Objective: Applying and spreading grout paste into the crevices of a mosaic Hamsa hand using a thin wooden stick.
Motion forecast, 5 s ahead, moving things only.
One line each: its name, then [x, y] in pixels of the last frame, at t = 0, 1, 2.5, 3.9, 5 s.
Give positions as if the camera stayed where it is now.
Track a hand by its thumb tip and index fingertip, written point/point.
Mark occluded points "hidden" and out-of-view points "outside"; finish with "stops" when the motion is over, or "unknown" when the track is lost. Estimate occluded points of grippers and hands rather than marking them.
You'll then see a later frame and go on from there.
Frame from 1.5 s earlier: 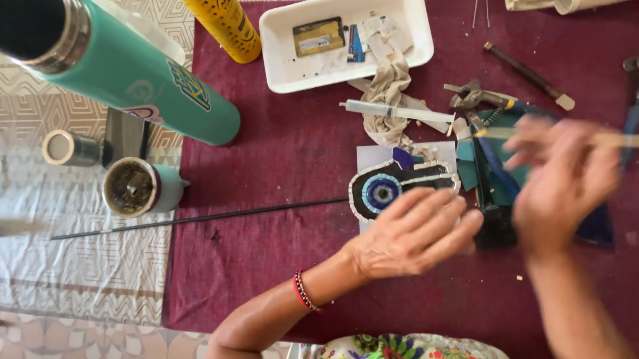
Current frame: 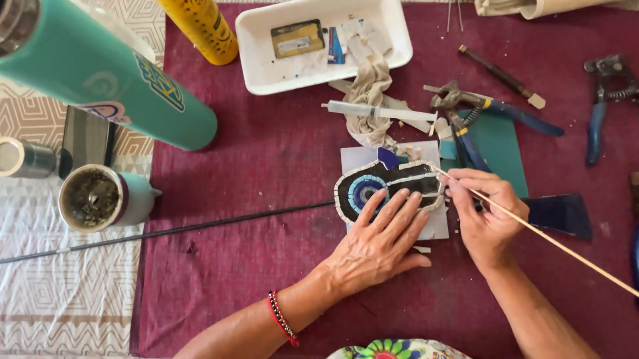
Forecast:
thin wooden stick: [534, 229] [479, 238] [474, 242] [520, 137] [508, 140]
right hand: [454, 181]/[465, 185] [432, 185]/[440, 191] [438, 182]/[447, 194] [456, 156]/[460, 152] [445, 158]/[444, 149]

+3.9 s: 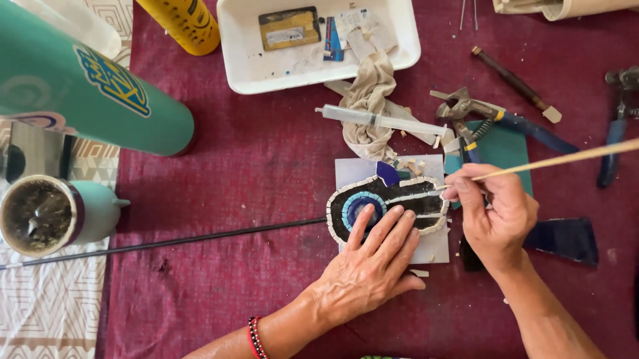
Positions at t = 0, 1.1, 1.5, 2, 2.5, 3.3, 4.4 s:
thin wooden stick: [539, 165] [526, 167] [525, 190] [525, 188] [523, 190] [504, 261] [459, 291]
right hand: [464, 178]/[469, 174] [451, 180]/[451, 169] [442, 186]/[441, 178] [450, 180]/[449, 177] [448, 185]/[446, 178] [471, 230]/[465, 219] [445, 235]/[437, 227]

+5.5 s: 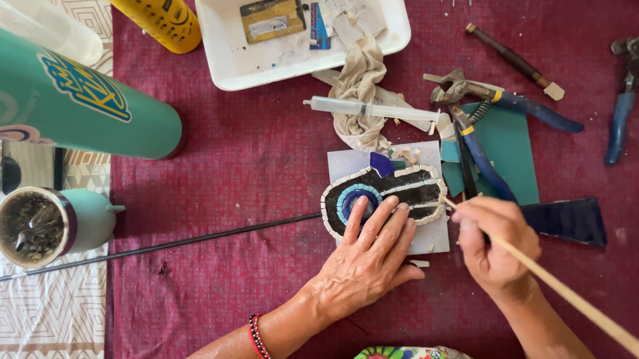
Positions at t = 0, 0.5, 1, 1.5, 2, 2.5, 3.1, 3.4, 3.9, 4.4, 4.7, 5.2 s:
thin wooden stick: [539, 271] [534, 172] [529, 148] [526, 147] [527, 145] [532, 158] [531, 161] [535, 162] [528, 174] [534, 160] [527, 169] [533, 160]
right hand: [467, 218]/[464, 204] [459, 183]/[447, 168] [452, 188]/[439, 169] [450, 188]/[441, 187] [451, 188]/[441, 186] [457, 189]/[446, 182] [455, 189]/[444, 187] [460, 188]/[451, 181] [449, 193]/[442, 191] [461, 186]/[451, 181] [449, 192]/[442, 190] [458, 186]/[446, 184]

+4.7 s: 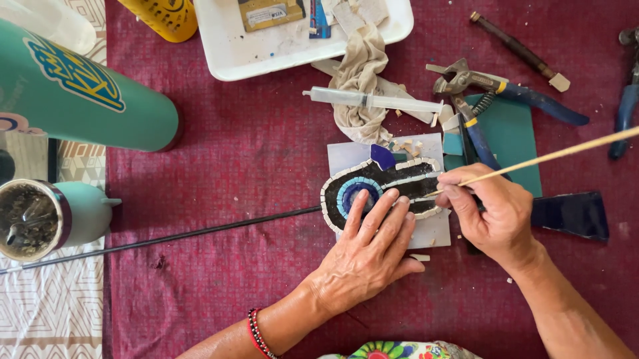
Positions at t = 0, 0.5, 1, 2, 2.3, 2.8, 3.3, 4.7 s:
thin wooden stick: [531, 162] [538, 153] [531, 162] [534, 158] [536, 153] [534, 162] [534, 158] [540, 173]
right hand: [451, 185]/[444, 183] [460, 179]/[447, 177] [449, 186]/[442, 184] [457, 177]/[449, 174] [457, 178]/[447, 175] [457, 182]/[445, 178] [454, 180]/[445, 178] [455, 184]/[448, 165]

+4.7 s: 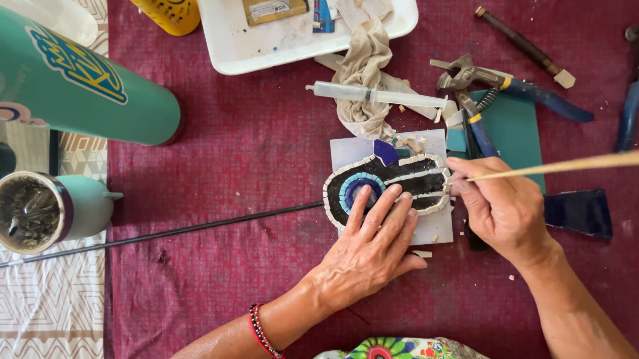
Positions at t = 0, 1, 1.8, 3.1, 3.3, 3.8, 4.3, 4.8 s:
thin wooden stick: [544, 170] [541, 156] [536, 168] [537, 163] [535, 158] [525, 190] [537, 198] [557, 170]
left hand: [431, 261]/[414, 215] [430, 262]/[414, 214] [429, 262]/[413, 214] [429, 262]/[413, 214] [429, 262]/[413, 213] [418, 215]/[412, 198] [404, 204]/[402, 209] [416, 235]/[383, 230]
right hand: [458, 180]/[450, 161] [459, 177]/[454, 155] [455, 180]/[447, 160] [466, 174]/[456, 160] [469, 172]/[460, 161] [456, 196]/[448, 193] [455, 207]/[441, 202] [501, 172]/[499, 173]

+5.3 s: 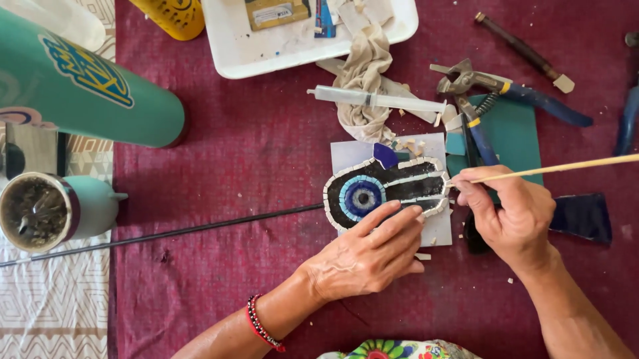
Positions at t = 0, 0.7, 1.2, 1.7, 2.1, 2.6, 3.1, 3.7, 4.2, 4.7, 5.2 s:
thin wooden stick: [539, 171] [403, 282] [443, 133] [447, 55] [448, 54] [458, 54] [485, 80] [439, 145] [339, 184] [341, 203] [344, 197]
flat metal tweezers: [469, 74] [469, 74] [469, 74] hidden hidden hidden [566, 43] [475, 148] [509, 192] [472, 210] [465, 213]
tile nippers with blue and yellow handles: [486, 104] [486, 104] [486, 104] [482, 104] [487, 104] [501, 106] [507, 101] stops
left hand: [429, 265]/[419, 233] [441, 258]/[436, 217] [438, 121]/[473, 103] [439, 54]/[452, 36] [441, 57]/[456, 38] [458, 48]/[467, 34] [455, 87]/outside [481, 173]/[449, 81] [350, 207]/[365, 184] [336, 201]/[360, 194] [337, 200]/[360, 190]
right hand: [461, 183]/[466, 176] [435, 206]/[423, 192] [464, 75]/[459, 70] [444, 63]/[452, 57] [463, 76]/[465, 68] [475, 59]/[463, 58] outside [486, 123]/[478, 110] [496, 182]/[534, 187] [459, 200]/[487, 207] [451, 204]/[471, 207]

